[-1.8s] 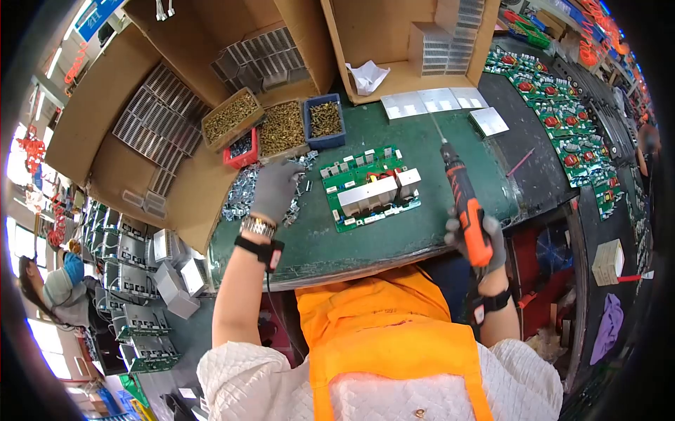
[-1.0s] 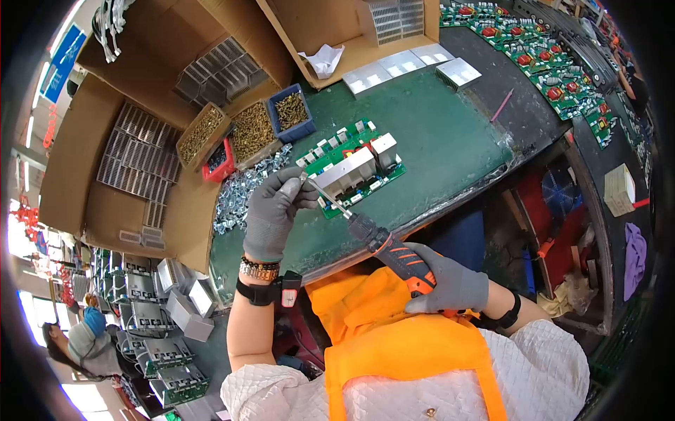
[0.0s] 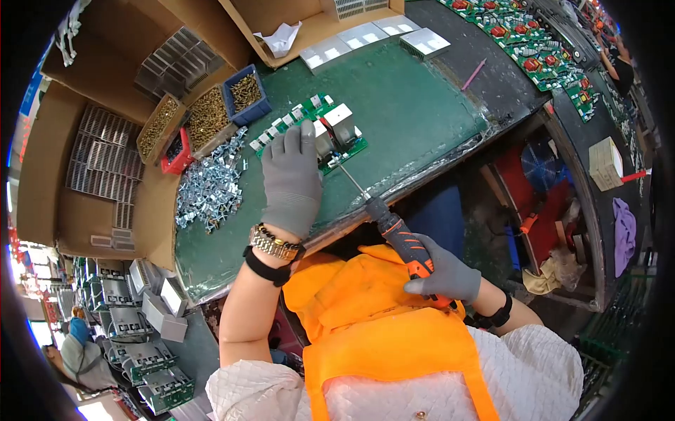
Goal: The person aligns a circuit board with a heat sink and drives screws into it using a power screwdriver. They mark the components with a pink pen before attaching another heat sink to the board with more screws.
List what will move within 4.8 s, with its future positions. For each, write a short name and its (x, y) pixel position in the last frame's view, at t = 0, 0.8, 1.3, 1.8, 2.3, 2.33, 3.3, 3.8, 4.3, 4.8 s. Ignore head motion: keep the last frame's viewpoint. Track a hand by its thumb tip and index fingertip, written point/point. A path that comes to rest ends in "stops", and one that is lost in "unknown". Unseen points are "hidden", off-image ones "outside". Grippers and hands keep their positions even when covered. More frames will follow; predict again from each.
orange and black power screwdriver: (406, 243) (392, 236) (390, 235) (388, 235) (386, 235) (386, 235) (386, 235) (389, 232) (385, 233) (383, 234)
left hand: (312, 172)/(312, 121) (304, 165)/(306, 118) (311, 163)/(305, 118) (306, 165)/(305, 118) (309, 161)/(304, 119) (309, 161)/(304, 119) (305, 159)/(304, 118) (300, 154)/(306, 116) stops
right hand: (407, 289)/(407, 240) (397, 279)/(392, 235) (397, 278)/(392, 235) (398, 280)/(392, 235) (400, 280)/(382, 249) (400, 279)/(383, 247) (394, 277)/(384, 244) (406, 269)/(393, 257) (403, 275)/(382, 248) (393, 275)/(384, 245)

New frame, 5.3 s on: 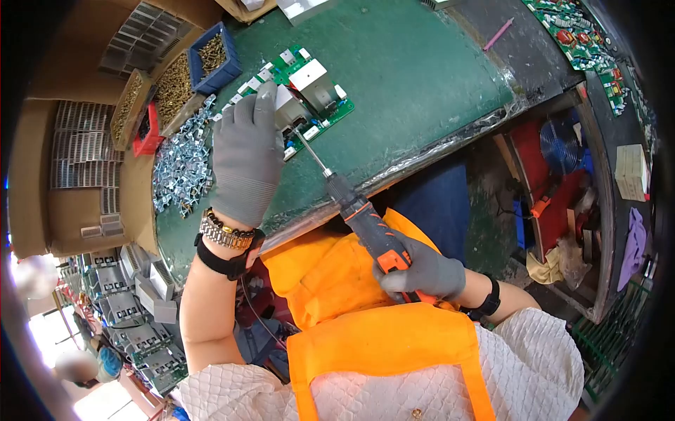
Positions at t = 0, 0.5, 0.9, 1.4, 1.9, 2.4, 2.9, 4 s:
orange and black power screwdriver: (371, 228) (406, 237) (388, 228) (380, 238) (356, 270) (363, 283) (370, 290) (364, 249)
left hand: (271, 132)/(268, 87) (168, 93)/(165, 70) (211, 107)/(209, 102) (215, 110)/(209, 110) (204, 198)/(205, 187) (210, 217)/(212, 205) (220, 225)/(218, 210) (244, 175)/(229, 121)
right hand: (383, 287)/(372, 255) (418, 303)/(402, 254) (404, 300)/(389, 240) (388, 310)/(378, 246) (369, 340)/(361, 264) (376, 350)/(370, 273) (389, 350)/(378, 277) (366, 308)/(375, 248)

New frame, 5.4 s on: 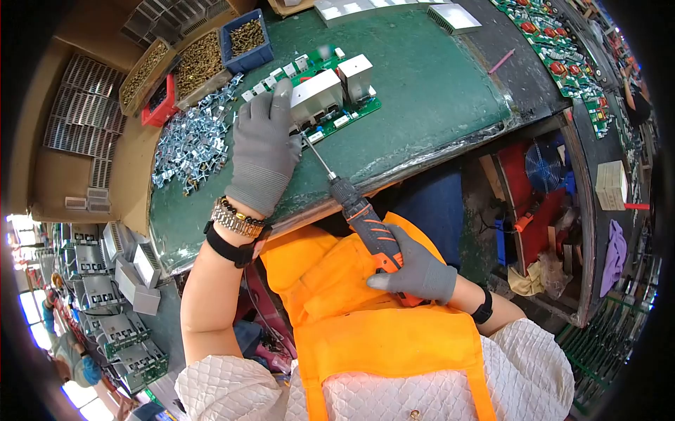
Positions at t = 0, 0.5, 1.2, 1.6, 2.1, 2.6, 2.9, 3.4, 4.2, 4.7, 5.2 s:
left hand: (287, 138)/(287, 80) (286, 136)/(288, 80) (286, 137)/(288, 80) (286, 138)/(287, 81) (274, 131)/(291, 80) (278, 140)/(292, 107) (290, 131)/(286, 81) (288, 134)/(289, 84) (273, 127)/(290, 80) stops
right hand: (369, 283)/(375, 231) (370, 283)/(370, 239) (368, 284)/(368, 244) (367, 284)/(368, 242) (384, 281)/(367, 251) (373, 282)/(366, 247) (383, 278)/(372, 233) (374, 280)/(368, 242) stops

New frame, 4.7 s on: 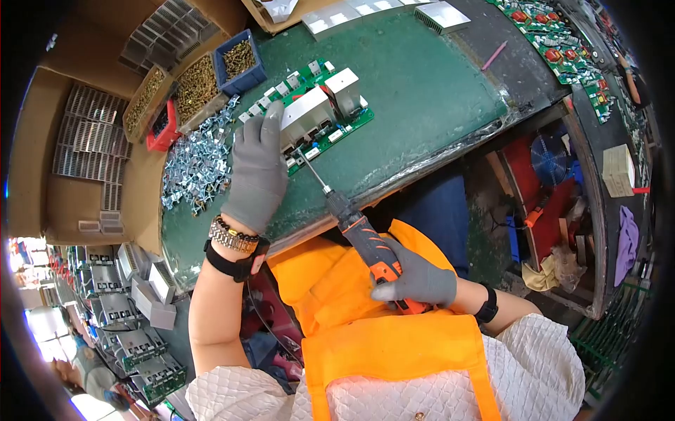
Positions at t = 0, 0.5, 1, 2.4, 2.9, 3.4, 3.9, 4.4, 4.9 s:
orange and black power screwdriver: (365, 238) (364, 237) (366, 240) (390, 219) (353, 243) (353, 265) (351, 263) (355, 258) (363, 254)
left hand: (269, 155)/(277, 102) (269, 150)/(282, 103) (269, 150)/(280, 103) (240, 50)/(236, 48) (216, 173)/(232, 163) (205, 203)/(229, 201) (205, 203)/(225, 209) (226, 189)/(243, 197) (231, 177)/(238, 166)
right hand: (371, 296)/(367, 251) (372, 291)/(370, 254) (374, 290)/(368, 263) (410, 289)/(400, 239) (372, 312)/(362, 235) (380, 327)/(359, 252) (378, 322)/(357, 254) (379, 318)/(361, 253) (386, 313)/(368, 250)

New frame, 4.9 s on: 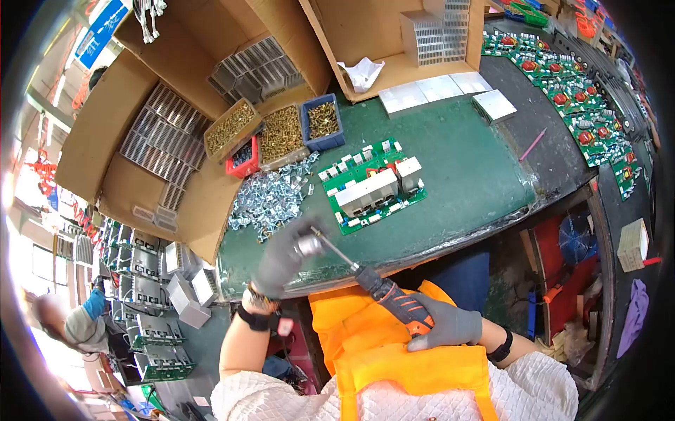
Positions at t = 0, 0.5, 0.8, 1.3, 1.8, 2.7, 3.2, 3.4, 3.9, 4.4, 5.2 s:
orange and black power screwdriver: (399, 302) (410, 295) (405, 299) (405, 287) (434, 293) (462, 265) (453, 268) (450, 269) (469, 290) (473, 266) (466, 259)
green circuit board with heat sinks: (371, 186) (371, 186) (371, 186) (371, 186) (371, 186) (376, 184) (376, 184) (376, 184) (375, 187) (379, 203) (376, 196)
left hand: (315, 224)/(319, 216) (297, 176)/(298, 174) (297, 172)/(297, 169) (313, 195)/(315, 191) (360, 214)/(361, 202) (405, 191)/(400, 158) (404, 188)/(399, 160) (403, 183)/(400, 159) (373, 192)/(373, 173) (367, 165)/(364, 164) (363, 165)/(360, 160)
right hand: (407, 348)/(402, 301) (414, 345)/(415, 300) (410, 349)/(409, 302) (411, 340)/(407, 288) (437, 342)/(435, 293) (462, 305)/(462, 271) (457, 309)/(445, 288) (453, 310)/(441, 287) (473, 333)/(463, 298) (481, 292)/(469, 275) (478, 269)/(461, 267)

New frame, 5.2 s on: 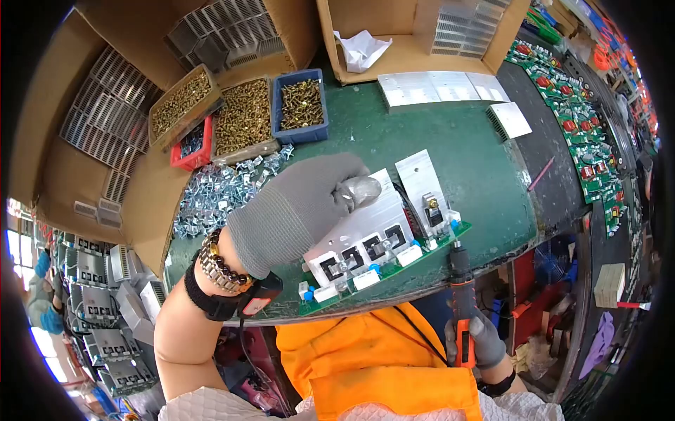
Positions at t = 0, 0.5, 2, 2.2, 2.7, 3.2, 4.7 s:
orange and black power screwdriver: (462, 302) (464, 308) (468, 309) (464, 312) (467, 308) (471, 319) (389, 315)
green circuit board with heat sinks: (374, 234) (383, 249) (363, 291) (348, 295) (348, 295) (387, 280) (369, 237)
left hand: (366, 195)/(358, 181) (390, 233)/(378, 206) (344, 355)/(347, 343) (279, 332)/(283, 321) (302, 329)/(297, 314) (330, 252)/(331, 216) (230, 156)/(257, 163)
right hand: (477, 321)/(452, 306) (476, 325)/(453, 308) (477, 317)/(458, 305) (475, 320)/(454, 317) (475, 318)/(459, 306) (481, 324)/(462, 316) (394, 400)/(384, 313)

